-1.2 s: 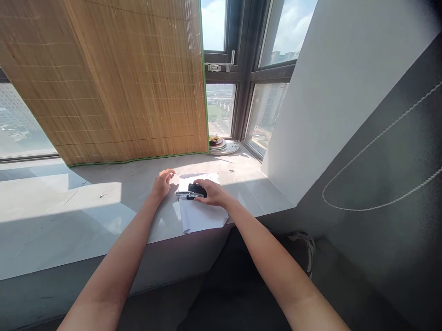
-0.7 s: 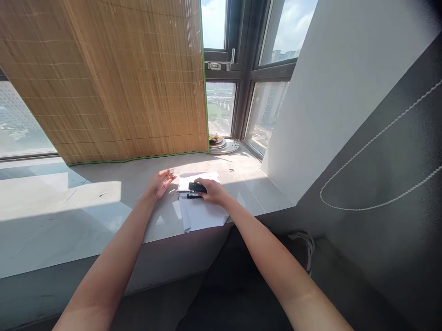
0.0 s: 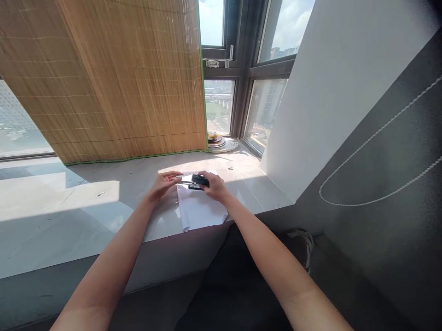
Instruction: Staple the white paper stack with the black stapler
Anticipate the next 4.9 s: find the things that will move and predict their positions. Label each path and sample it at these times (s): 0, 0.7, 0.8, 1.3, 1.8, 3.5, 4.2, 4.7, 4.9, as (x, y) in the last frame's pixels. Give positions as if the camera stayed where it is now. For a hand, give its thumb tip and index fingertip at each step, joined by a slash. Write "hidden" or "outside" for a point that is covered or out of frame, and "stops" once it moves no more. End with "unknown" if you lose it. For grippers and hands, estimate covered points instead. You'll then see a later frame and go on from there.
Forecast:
black stapler: (199, 182) (199, 183) (199, 182) (199, 182) (200, 182) (233, 176) (221, 179) (219, 180) (216, 182)
white paper stack: (202, 201) (202, 201) (202, 201) (202, 201) (202, 201) (202, 201) (208, 208) stops
left hand: (182, 180)/(183, 176) (188, 186)/(189, 182) (188, 186)/(189, 182) (188, 185)/(189, 181) (188, 186)/(190, 182) (195, 186)/(198, 182) (206, 203)/(216, 193) stops
right hand: (202, 187)/(196, 177) (203, 186)/(197, 177) (203, 186)/(197, 177) (203, 186)/(197, 177) (203, 186)/(197, 177) (235, 178)/(230, 169) (219, 184)/(213, 179) (216, 183)/(211, 182) (215, 184)/(209, 183)

